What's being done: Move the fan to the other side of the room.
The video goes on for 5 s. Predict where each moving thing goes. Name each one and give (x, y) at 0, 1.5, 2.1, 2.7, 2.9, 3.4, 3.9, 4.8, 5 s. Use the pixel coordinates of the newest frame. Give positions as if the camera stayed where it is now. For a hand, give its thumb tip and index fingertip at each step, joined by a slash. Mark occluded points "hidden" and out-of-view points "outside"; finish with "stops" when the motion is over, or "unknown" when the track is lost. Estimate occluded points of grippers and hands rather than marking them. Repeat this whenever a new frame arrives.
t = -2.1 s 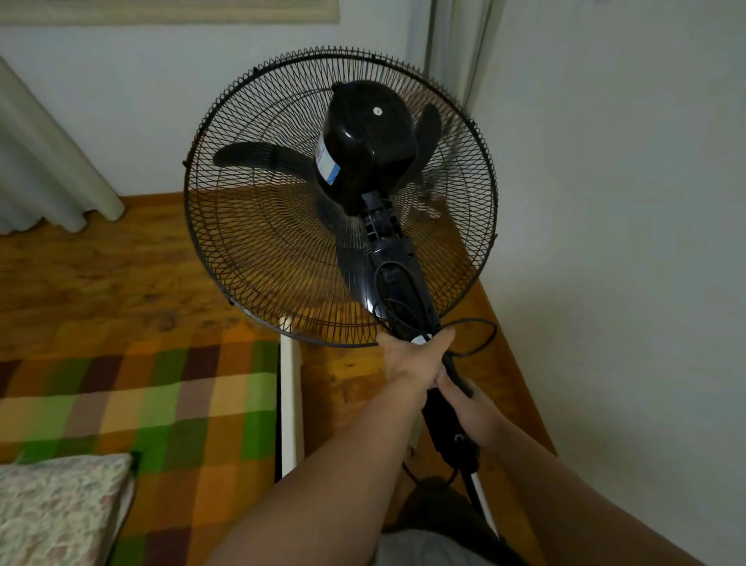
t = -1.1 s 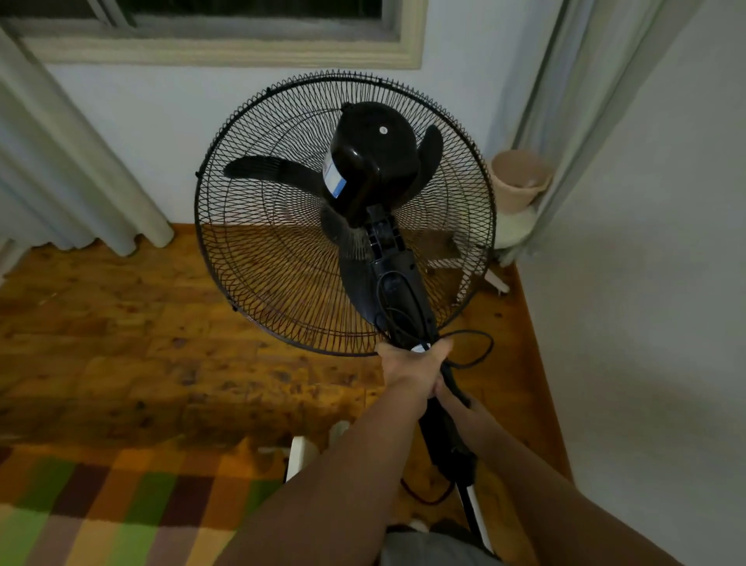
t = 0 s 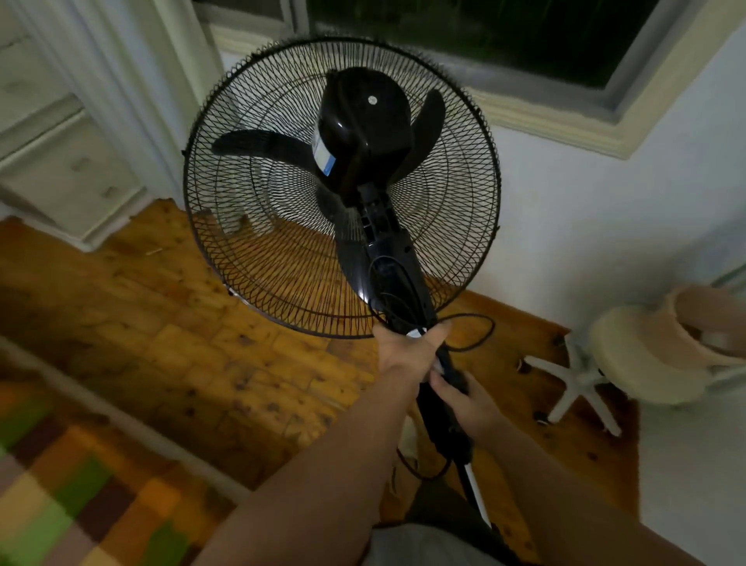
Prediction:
black pedestal fan: (385, 243) (41, 152) outside outside outside outside outside outside outside
left hand: (446, 319)/(400, 324) (145, 183)/(129, 215) (41, 141)/(24, 175) outside outside outside outside outside outside
right hand: (424, 374)/(424, 388) (143, 209)/(170, 224) (45, 156)/(68, 171) outside outside outside outside outside outside

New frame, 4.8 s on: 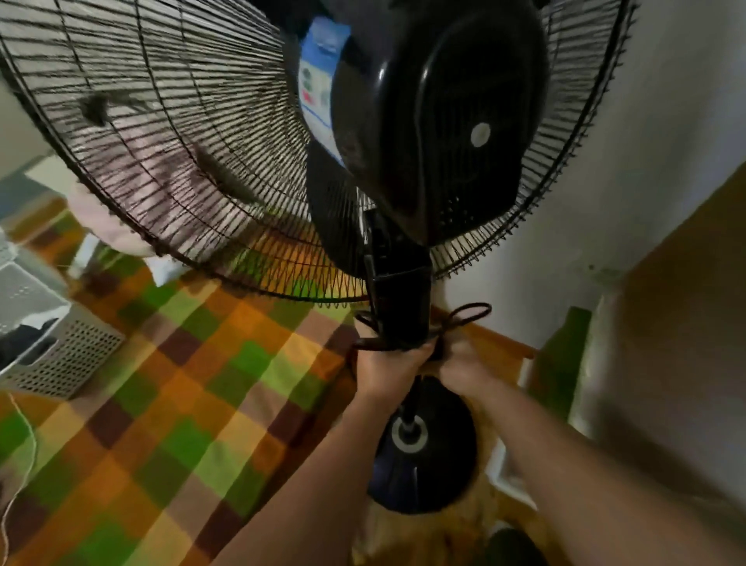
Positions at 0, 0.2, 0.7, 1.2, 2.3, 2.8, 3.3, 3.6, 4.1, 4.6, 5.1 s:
black pedestal fan: (399, 263) (399, 281) (400, 282) (398, 290) (457, 291) (457, 316) (414, 347) (418, 350) stops
left hand: (430, 338)/(411, 324) (430, 338)/(403, 319) (409, 354)/(398, 327) (349, 357)/(358, 346) (424, 364)/(436, 343) (424, 397)/(433, 360) (398, 425)/(411, 401) (381, 443)/(396, 440) (395, 544)/(417, 543) outside outside
right hand: (430, 349)/(415, 354) (430, 334)/(406, 363) (414, 388)/(410, 377) (389, 349)/(428, 319) (417, 341)/(462, 286) (428, 373)/(456, 295) (387, 397)/(426, 314) (403, 406)/(447, 343) (399, 550)/(415, 518) outside outside

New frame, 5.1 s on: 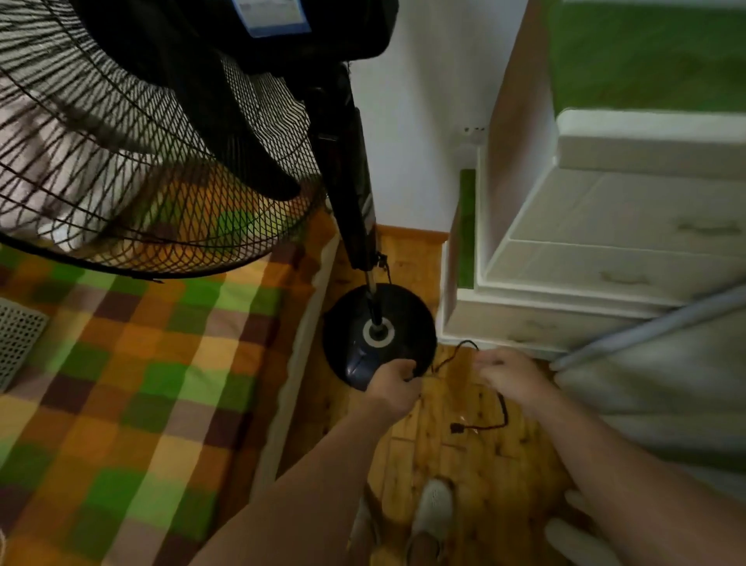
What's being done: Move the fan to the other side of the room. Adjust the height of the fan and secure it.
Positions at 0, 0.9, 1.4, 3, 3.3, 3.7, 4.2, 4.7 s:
black pedestal fan: (340, 152) (340, 152) (340, 152) (338, 155) (343, 174) (352, 208) (348, 208) (355, 187)
left hand: (417, 379)/(410, 358) (399, 377)/(400, 370) (350, 320)/(351, 307) unknown
right hand: (480, 371)/(476, 374) (490, 374)/(485, 367) (427, 321)/(425, 309) (325, 211)/(353, 182) (326, 219)/(361, 179) (335, 224)/(365, 195) (339, 226)/(359, 196) (337, 233)/(347, 205)

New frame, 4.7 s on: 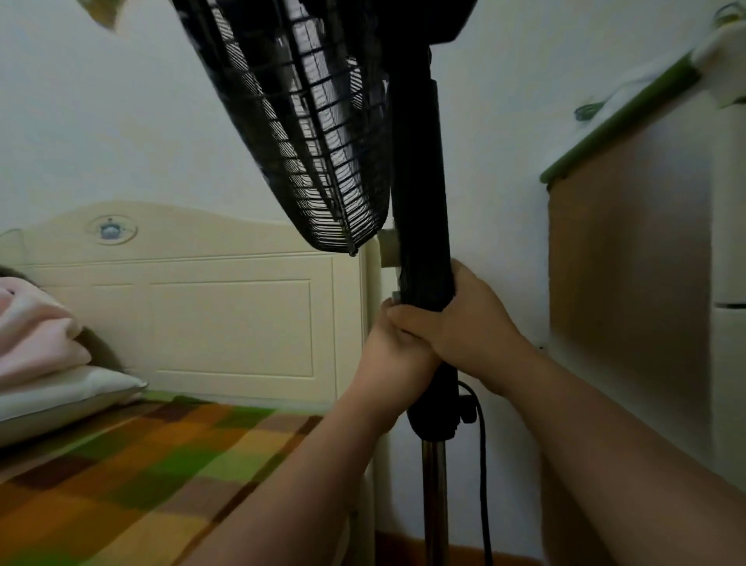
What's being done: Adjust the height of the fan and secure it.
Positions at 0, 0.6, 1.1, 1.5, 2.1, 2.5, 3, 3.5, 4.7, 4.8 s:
black pedestal fan: (422, 233) (421, 242) (419, 243) (420, 249) (421, 250) (427, 248) (427, 248) (426, 248) (434, 249) (434, 251)
left hand: (443, 334)/(431, 291) (457, 353)/(423, 301) (450, 354)/(451, 308) (459, 351)/(435, 312) (472, 346)/(422, 303) (491, 346)/(431, 297) (470, 353)/(433, 312) (469, 349)/(431, 310) (478, 373)/(429, 319) (480, 392)/(431, 335)
right hand: (388, 306)/(408, 266) (398, 310)/(406, 280) (400, 296)/(422, 273) (415, 297)/(420, 267) (432, 299)/(424, 270) (446, 296)/(423, 277) (451, 307)/(451, 283) (454, 306)/(444, 284) (462, 327)/(445, 298) (467, 351)/(449, 321)

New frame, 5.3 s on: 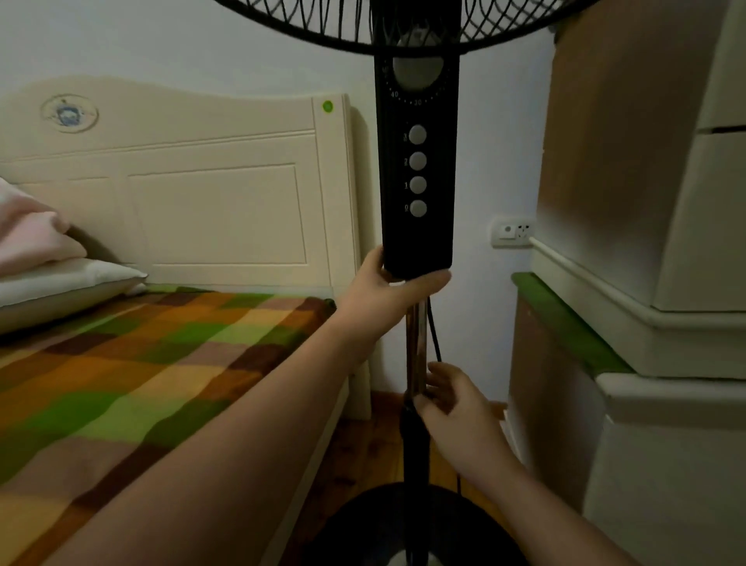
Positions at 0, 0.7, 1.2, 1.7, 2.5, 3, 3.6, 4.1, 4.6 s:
black pedestal fan: (417, 128) (419, 139) (419, 142) (420, 151) (422, 165) (422, 173) (423, 186) stops
left hand: (447, 275)/(411, 244) (441, 227)/(438, 259) stops
right hand: (414, 393)/(419, 362) (391, 400)/(399, 400) (392, 410)/(400, 408) (390, 421)/(391, 406) (391, 433)/(392, 418) (386, 428)/(394, 421) (379, 408)/(411, 400) (376, 409)/(415, 396) (386, 415)/(414, 395)

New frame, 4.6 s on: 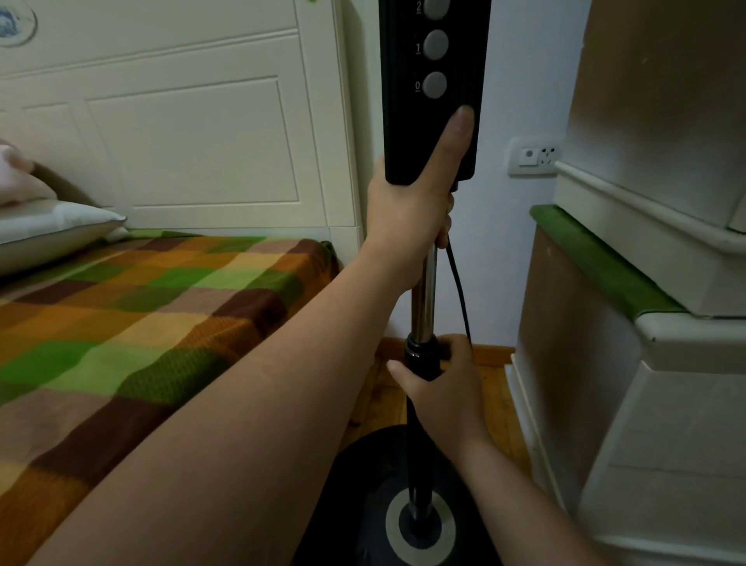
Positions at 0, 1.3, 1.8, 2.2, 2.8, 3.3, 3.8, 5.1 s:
black pedestal fan: (435, 68) (438, 21) (428, 60) (427, 78) (421, 115) (422, 150) (419, 182) (413, 182)
left hand: (463, 125)/(453, 175) (454, 149)/(444, 178) (448, 194)/(432, 185) (446, 226)/(430, 213) (445, 262)/(431, 246) (446, 287)/(434, 276) (441, 312)/(437, 302) (472, 324)/(407, 256)
right hand: (386, 364)/(418, 342) (462, 1)/(422, 54) (449, 59)/(415, 101) (448, 103)/(416, 133) (441, 160)/(418, 177) (442, 197)/(418, 208) (439, 223)/(418, 234) (427, 232)/(415, 236)

